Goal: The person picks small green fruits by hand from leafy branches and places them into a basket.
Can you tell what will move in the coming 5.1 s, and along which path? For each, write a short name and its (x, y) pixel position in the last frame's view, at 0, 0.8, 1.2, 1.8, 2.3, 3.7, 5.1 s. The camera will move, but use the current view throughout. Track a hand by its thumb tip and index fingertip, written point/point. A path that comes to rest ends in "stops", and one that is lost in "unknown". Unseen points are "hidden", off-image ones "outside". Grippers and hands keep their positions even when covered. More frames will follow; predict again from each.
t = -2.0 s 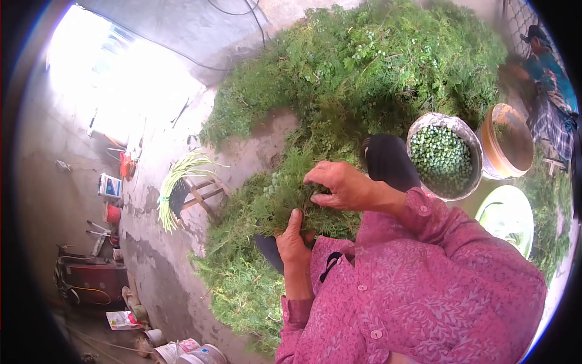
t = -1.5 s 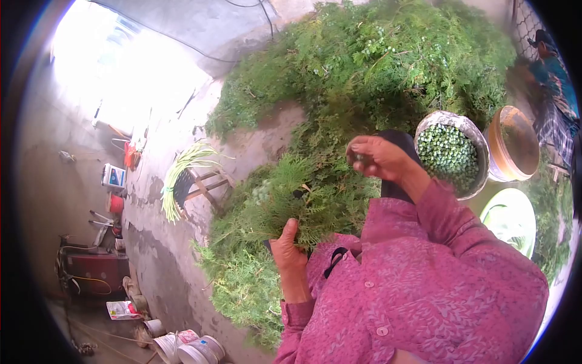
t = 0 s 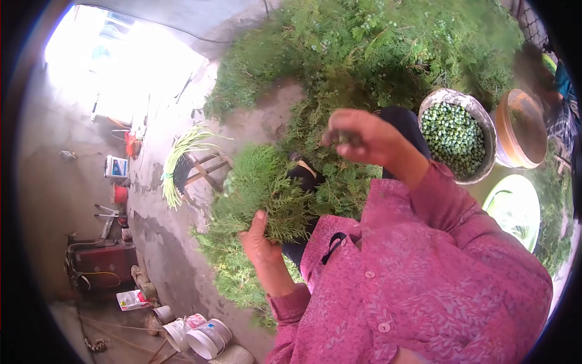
leafy cypress branch with green fruits: (261, 191) (280, 184) (292, 193) (324, 195) (316, 206) (336, 215) (344, 227)
left hand: (258, 211)/(253, 204) (295, 208)/(276, 197) (306, 213)/(290, 202) (330, 216)/(320, 195) (324, 221)/(318, 203) (319, 220)/(319, 206) (330, 222)/(334, 213)
right hand: (334, 124)/(333, 126) (323, 182)/(315, 172) (435, 89)/(434, 85) (341, 159)/(333, 152) (333, 186)/(329, 176) (335, 188)/(327, 184) (330, 195)/(315, 183)

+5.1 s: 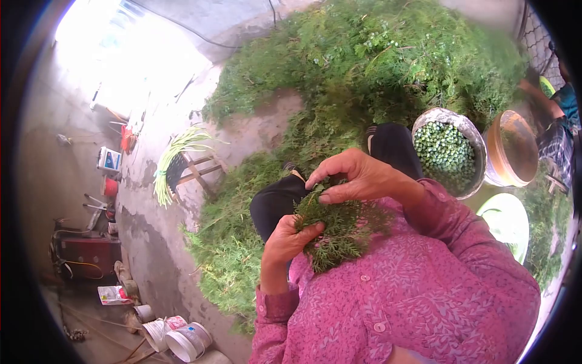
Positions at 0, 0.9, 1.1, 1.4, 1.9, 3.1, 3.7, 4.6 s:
leafy cypress branch with green fruits: (336, 227) (233, 207) (187, 237) (200, 248) (213, 237) hidden hidden hidden
left hand: (322, 225)/(326, 217) (228, 223)/(237, 221) (192, 248)/(195, 247) (207, 260)/(195, 265) (246, 157)/(228, 153) (244, 112)/(245, 115) (237, 113)/(240, 115) (236, 107)/(241, 108)
right hand: (325, 197)/(311, 185) (444, 141)/(444, 138) (436, 137)/(438, 134) (440, 140)/(443, 138) (334, 133)/(335, 129) (295, 164)/(295, 163) (304, 171)/(305, 172) (309, 149)/(322, 149)

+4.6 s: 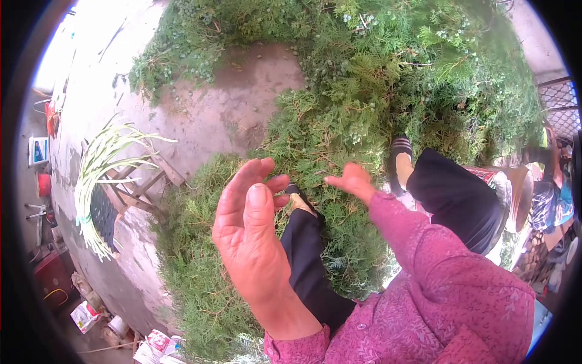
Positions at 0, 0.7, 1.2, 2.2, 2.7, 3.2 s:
leafy cypress branch with green fruits: (353, 136) (360, 129) (354, 154) (390, 128) (388, 141) (372, 171)
left hand: (255, 185)/(255, 164) (263, 228)/(268, 203) (363, 196)/(372, 180) (394, 191)/(391, 165) (404, 183)/(386, 165) (382, 204)/(354, 177)
right hand: (331, 178)/(349, 176) (367, 169)/(372, 168) (392, 211)/(399, 203) (407, 226)/(415, 214) (503, 117)/(493, 106) (492, 127)/(477, 126)

